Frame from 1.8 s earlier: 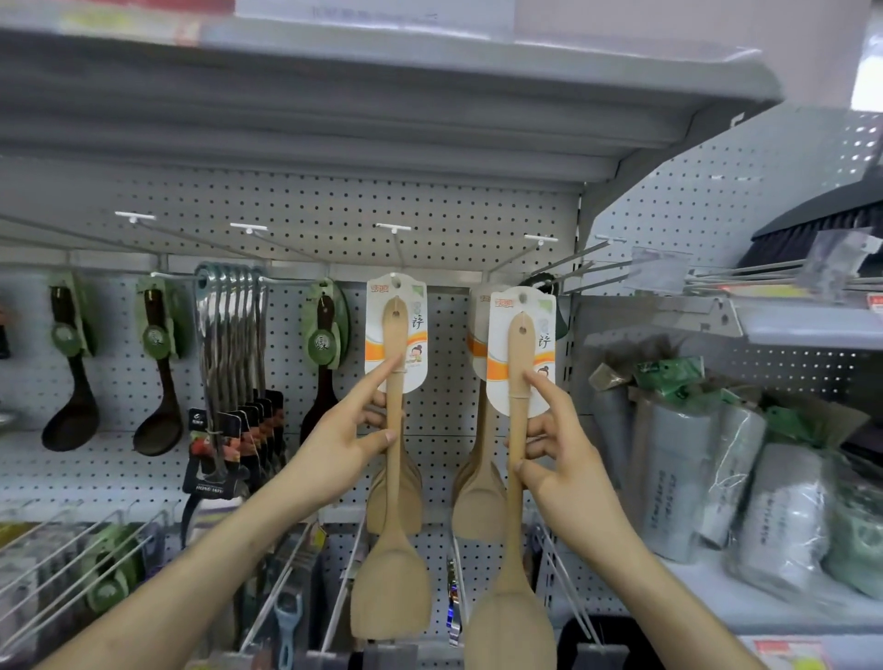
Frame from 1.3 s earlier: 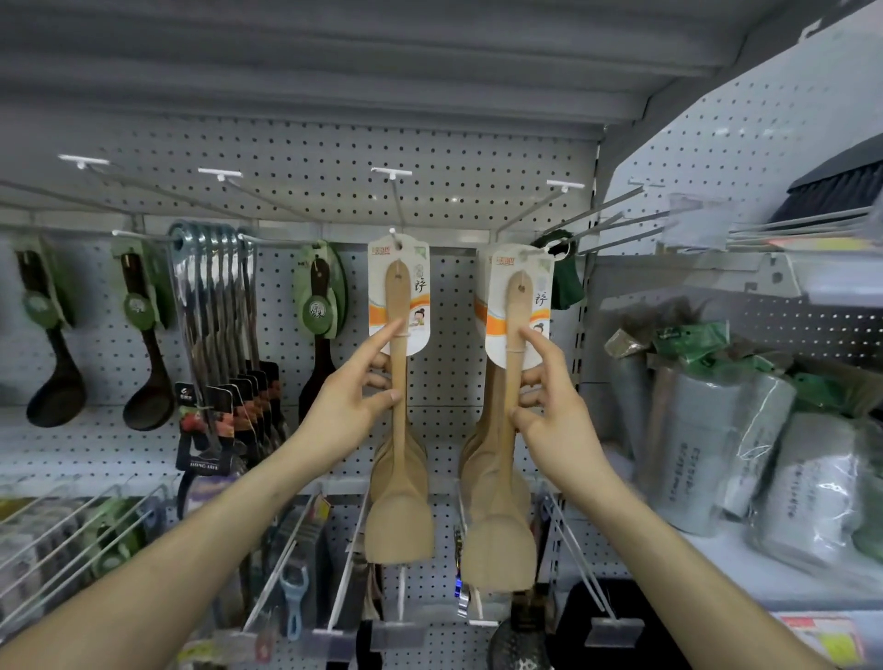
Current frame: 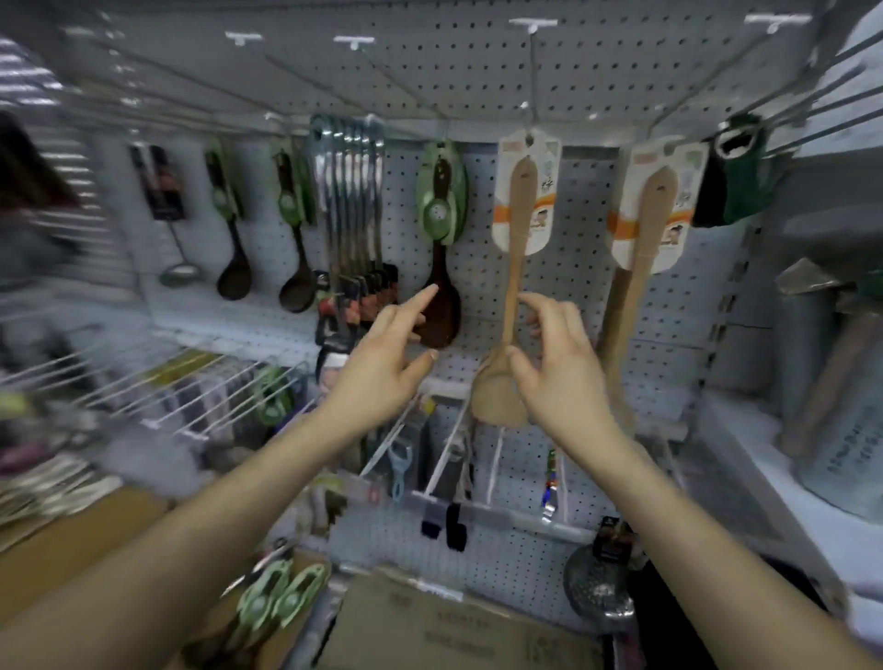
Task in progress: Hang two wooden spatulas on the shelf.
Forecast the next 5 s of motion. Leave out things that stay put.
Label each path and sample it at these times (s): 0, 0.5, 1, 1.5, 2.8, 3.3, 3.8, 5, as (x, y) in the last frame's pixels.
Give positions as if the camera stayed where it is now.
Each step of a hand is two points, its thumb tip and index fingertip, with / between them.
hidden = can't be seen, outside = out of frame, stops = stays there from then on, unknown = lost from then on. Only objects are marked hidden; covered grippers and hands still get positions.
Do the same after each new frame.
left hand: (435, 350)/(431, 284) outside unknown
right hand: (512, 346)/(521, 296) outside outside outside outside outside outside/(16, 504) outside

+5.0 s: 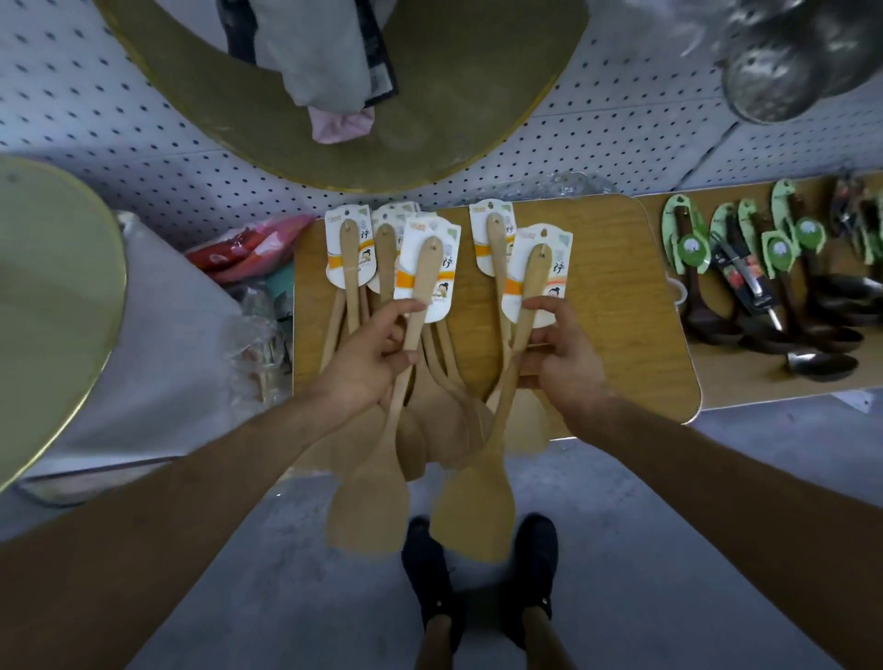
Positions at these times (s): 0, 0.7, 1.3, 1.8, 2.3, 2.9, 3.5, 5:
pale wooden spatula with white card: (402, 387) outside hidden hidden hidden hidden hidden hidden
yellowish wooden spatula with white card: (508, 394) outside hidden hidden hidden hidden hidden hidden
left hand: (411, 353)/(426, 310) (858, 440)/outside unknown
right hand: (523, 363)/(521, 307) outside unknown

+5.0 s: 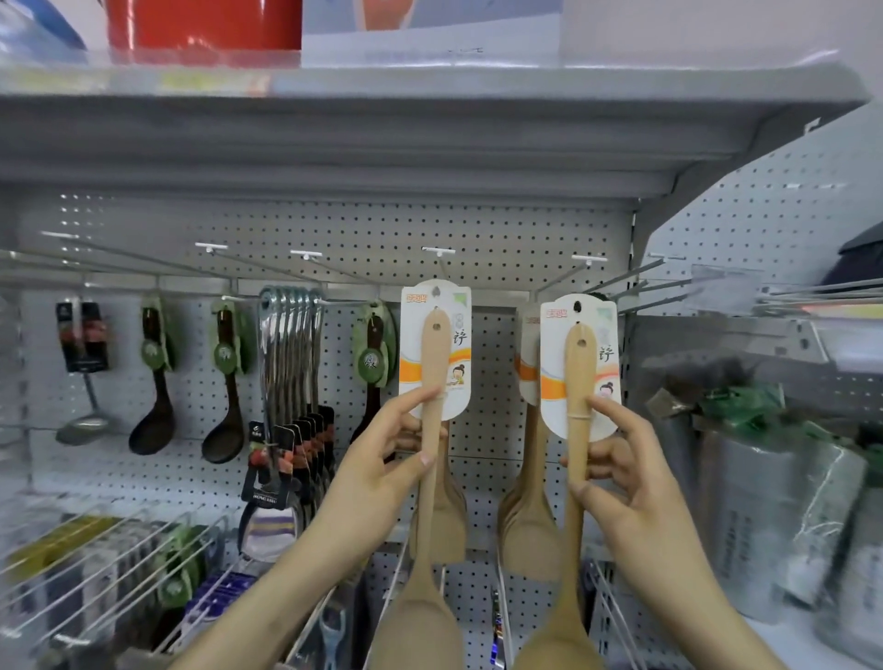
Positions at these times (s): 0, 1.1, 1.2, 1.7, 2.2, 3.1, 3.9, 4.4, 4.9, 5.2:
pale wooden spatula with white card: (428, 490) (433, 452) (434, 440) (441, 429) (434, 435) stops
yellowish wooden spatula with white card: (574, 497) (546, 469) (543, 457) (544, 436) (547, 444) stops
left hand: (425, 451)/(435, 391) (428, 434)/(444, 386) (429, 431)/(444, 383) (436, 422)/(448, 378) (418, 444)/(428, 395) outside unknown
right hand: (577, 484)/(585, 401) (554, 460)/(565, 394) (551, 454)/(564, 390) (550, 435)/(564, 382) (550, 447)/(561, 404) outside outside outside outside outside

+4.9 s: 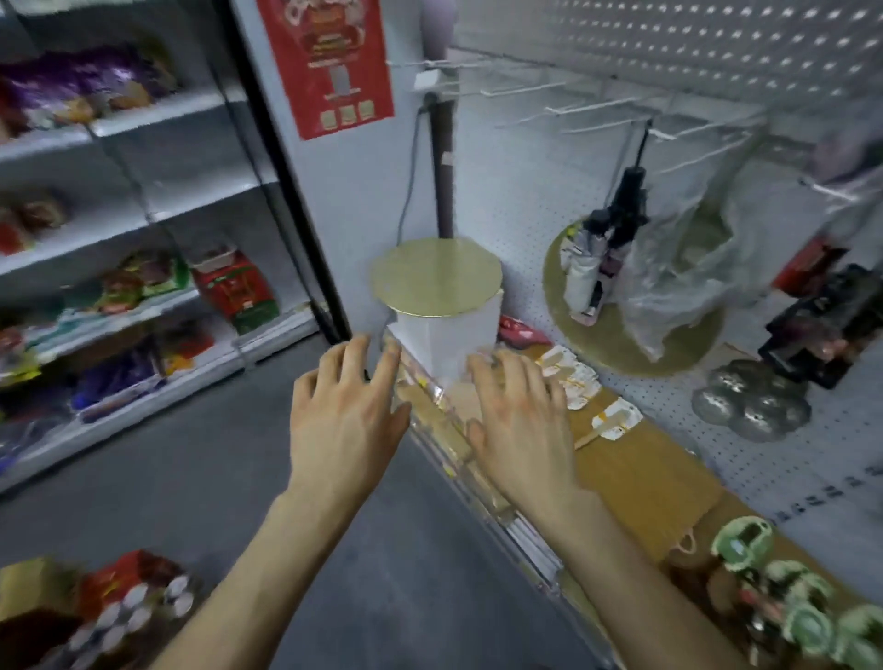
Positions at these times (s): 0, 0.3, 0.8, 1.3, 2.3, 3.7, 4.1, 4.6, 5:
wooden spatula with white card: hidden (522, 388) (522, 388) (522, 388) (536, 404) (741, 609) hidden hidden hidden
wooden spatula with white card: (579, 445) (579, 445) (579, 445) (579, 445) (589, 468) outside hidden hidden hidden
left hand: (395, 416)/(383, 355) (467, 383)/(467, 333) (507, 373)/(515, 341) (516, 404)/(527, 389) (536, 398)/(562, 389) (754, 621)/(877, 630) unknown
right hand: (478, 425)/(473, 365) (528, 397)/(537, 345) (551, 410)/(568, 381) (548, 454)/(571, 439) (590, 465)/(611, 438) outside unknown

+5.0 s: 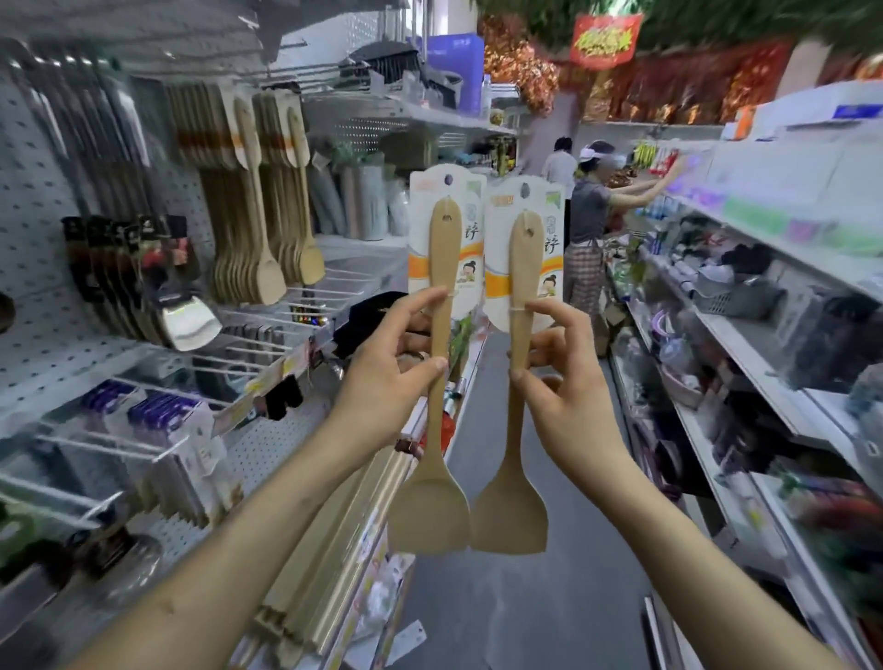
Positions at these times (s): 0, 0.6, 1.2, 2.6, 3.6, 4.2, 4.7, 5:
wooden spatula with white card: (437, 362) (448, 281) (368, 262) (318, 205) (271, 209) (254, 206) stops
wooden spatula with white card: (517, 370) (508, 283) (413, 251) (362, 192) (326, 196) (316, 191) (337, 171) (337, 171)
left hand: (439, 358)/(443, 290) (453, 271)/(457, 229) (369, 245)/(364, 205) (323, 191)/(324, 140) (274, 188)/(272, 141) (259, 194)/(254, 146) (290, 190)/(271, 152) (312, 287)/(277, 264)
right hand: (516, 372)/(528, 307) (509, 280)/(514, 241) (413, 246)/(413, 209) (354, 189)/(357, 147) (318, 185)/(318, 143) (311, 186)/(309, 145) (314, 184)/(306, 154) (303, 270)/(277, 239)

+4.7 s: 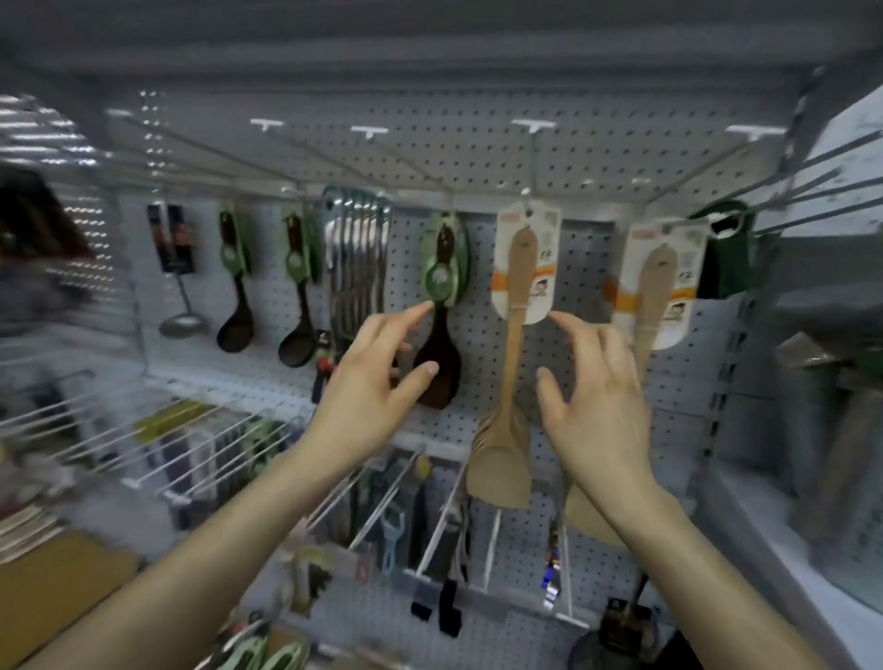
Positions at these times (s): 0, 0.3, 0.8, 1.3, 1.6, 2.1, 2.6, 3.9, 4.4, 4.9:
left hand: (432, 360)/(429, 300) (195, 482)/(178, 422) outside outside outside outside outside outside outside outside
right hand: (548, 371)/(559, 320) (321, 465)/(327, 406) outside outside outside outside outside outside outside outside

